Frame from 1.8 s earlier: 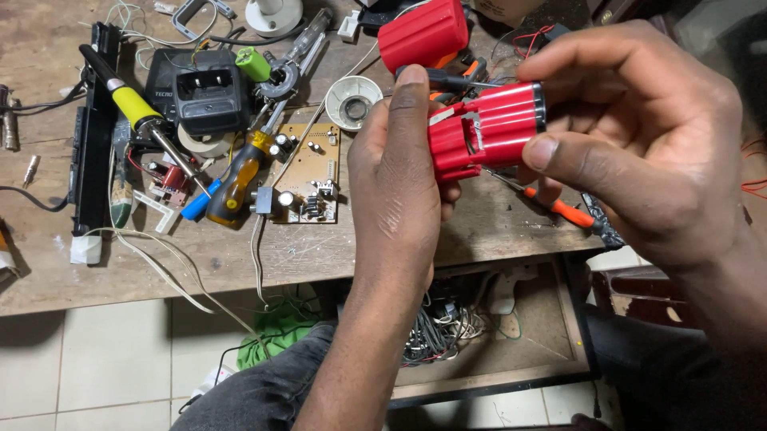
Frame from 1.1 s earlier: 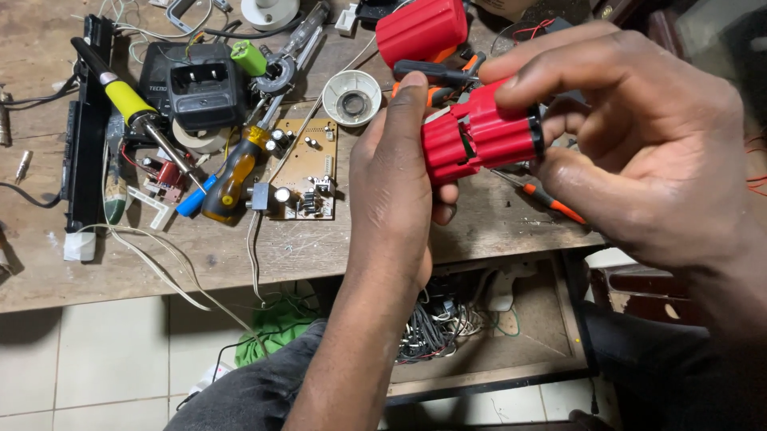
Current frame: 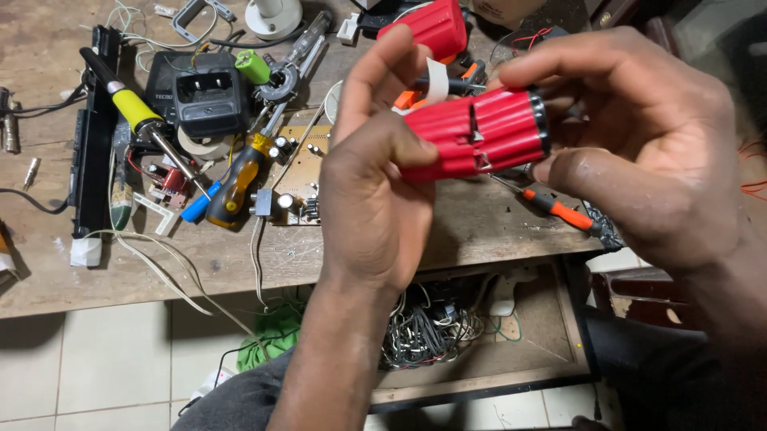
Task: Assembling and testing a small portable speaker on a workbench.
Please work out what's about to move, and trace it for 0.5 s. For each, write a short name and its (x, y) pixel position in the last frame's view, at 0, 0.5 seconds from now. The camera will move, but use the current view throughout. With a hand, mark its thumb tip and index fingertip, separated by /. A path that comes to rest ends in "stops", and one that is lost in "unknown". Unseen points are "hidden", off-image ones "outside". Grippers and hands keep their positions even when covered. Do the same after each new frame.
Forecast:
red ribbed speaker body with black end cap: (475, 135) (491, 129)
left hand: (419, 156)/(411, 39) (449, 177)/(469, 67)
right hand: (539, 172)/(516, 73) (562, 172)/(549, 54)

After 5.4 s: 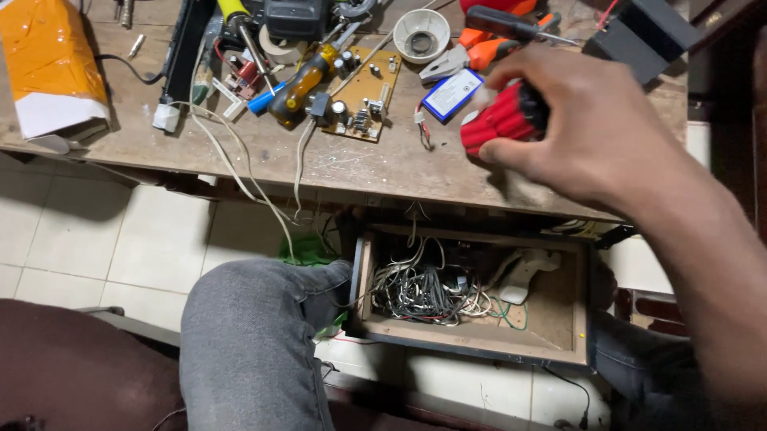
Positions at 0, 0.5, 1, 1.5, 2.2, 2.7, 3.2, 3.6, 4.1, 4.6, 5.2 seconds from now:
red ribbed speaker body with black end cap: (503, 120) (478, 117) (476, 120) stops
black smartphone: hidden hidden (8, 363) (157, 369) (169, 388) (168, 390) (176, 385) (176, 384) (188, 391) stops
thin black charging cable: hidden hidden hidden hidden hidden hidden (231, 350) (227, 352) (244, 363) stops
right hand: (482, 155)/(490, 88) (466, 151)/(458, 72) (389, 177)/(403, 111) (215, 335)/(215, 327) (218, 348)/(226, 339) (217, 355)/(225, 344) (223, 355)/(228, 339) (231, 347)/(224, 342) (244, 351)/(237, 354) (242, 358)/(242, 350) (238, 366)/(236, 356)

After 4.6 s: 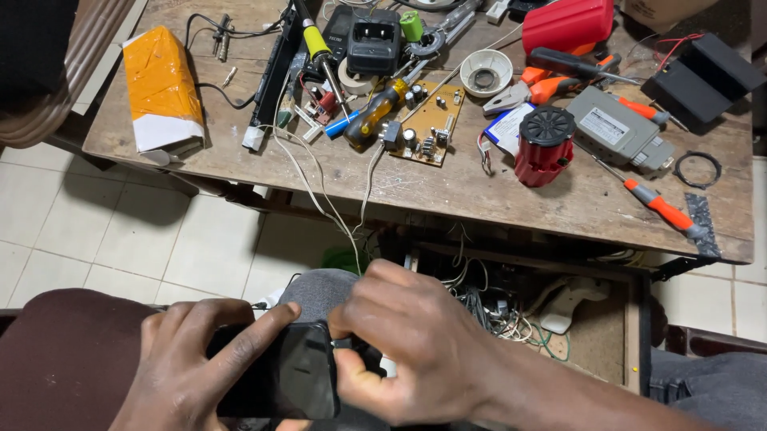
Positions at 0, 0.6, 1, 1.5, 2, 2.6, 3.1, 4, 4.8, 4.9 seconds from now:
black smartphone: (273, 372) (272, 375) (275, 375) (274, 375) (283, 369) (270, 362) (272, 360) (277, 356) (269, 346) (269, 345)
thin black charging cable: (342, 344) (336, 346) (336, 345) (336, 344) (360, 334) hidden hidden (352, 330) (350, 317) (349, 316)
left hand: (301, 422)/(287, 308) (307, 425)/(291, 312) (309, 425)/(296, 314) (313, 419)/(299, 312) (322, 409)/(309, 308) (262, 356)/(273, 313) (279, 422)/(280, 305) (274, 412)/(276, 317) (263, 392)/(268, 302) (264, 391)/(269, 302)
right hand: (338, 341)/(341, 334) (335, 348)/(330, 340) (339, 350)/(336, 346) (339, 348)/(338, 346) (342, 415)/(306, 307) (337, 407)/(317, 310) (338, 408)/(316, 308) (358, 344)/(357, 325) (347, 333)/(351, 317) (347, 333)/(349, 319)

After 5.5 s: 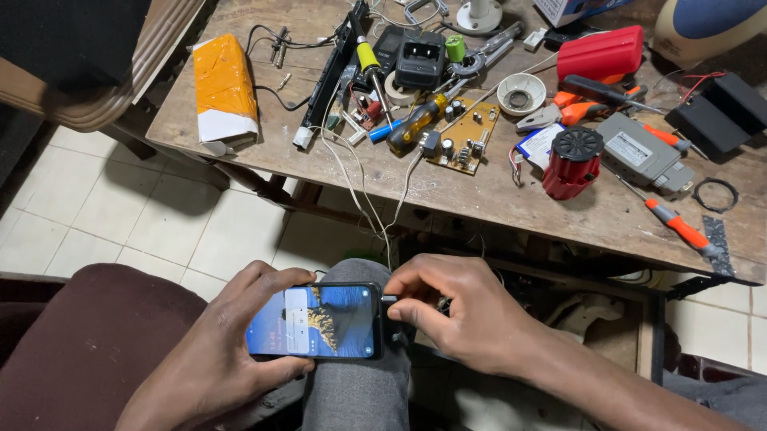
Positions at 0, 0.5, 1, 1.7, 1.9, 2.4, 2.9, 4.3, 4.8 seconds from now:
thin black charging cable: (389, 299) (383, 301) (384, 294) (387, 288) (387, 286) (389, 283) (390, 284) (391, 323) (392, 323)
left hand: (308, 365)/(317, 285) (308, 372)/(315, 284) (310, 370)/(312, 278) (308, 362)/(313, 272) (307, 359)/(312, 269) (306, 352)/(312, 267) (305, 349)/(312, 265) (301, 355)/(309, 271) (301, 355)/(312, 274)
right hand: (392, 306)/(390, 300) (385, 305)/(385, 294) (382, 299)/(383, 286) stops

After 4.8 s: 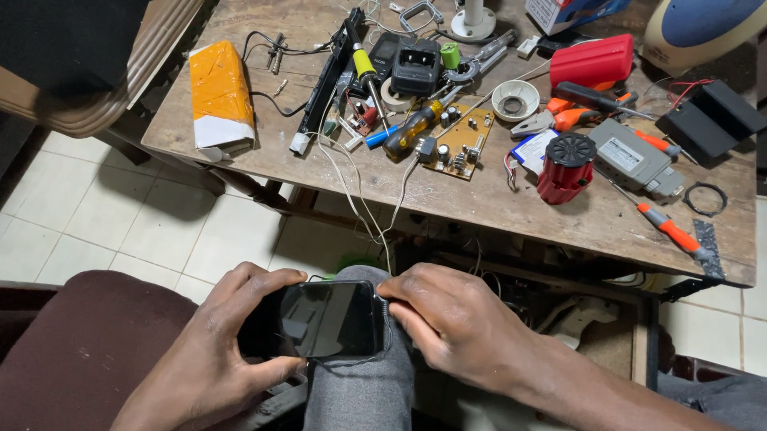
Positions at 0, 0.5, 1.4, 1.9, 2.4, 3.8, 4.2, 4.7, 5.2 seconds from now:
thin black charging cable: (388, 329) (388, 329) (387, 331) (383, 332) (382, 334) (381, 335) (381, 335) (388, 308) (391, 326)
left hand: (297, 361)/(309, 280) (297, 362)/(309, 279) (297, 361)/(311, 280) (298, 361)/(309, 279) (299, 366)/(310, 279) (299, 346)/(304, 286) (306, 360)/(307, 283) (302, 369)/(314, 285) (303, 369)/(316, 290)
right hand: (388, 307)/(381, 292) (390, 305)/(382, 290) (391, 306)/(383, 289) (388, 304)/(383, 293) (391, 304)/(383, 294) (396, 306)/(386, 298) (394, 308)/(384, 301) (387, 316)/(387, 300) (387, 310)/(388, 310)

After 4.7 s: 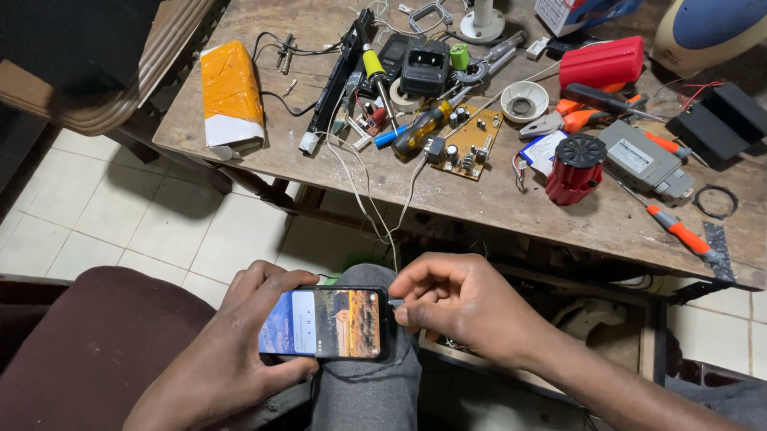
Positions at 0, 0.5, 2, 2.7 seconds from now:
black smartphone: (320, 323) (322, 325) (281, 323) outside
thin black charging cable: (394, 306) (397, 325) (355, 297) (223, 395)
left hand: (309, 366)/(321, 284) (310, 366)/(323, 288) (263, 360)/(275, 288) outside/(94, 413)
right hand: (394, 315)/(393, 299) (394, 309)/(394, 309) (391, 322)/(389, 292) (422, 340)/(413, 297)

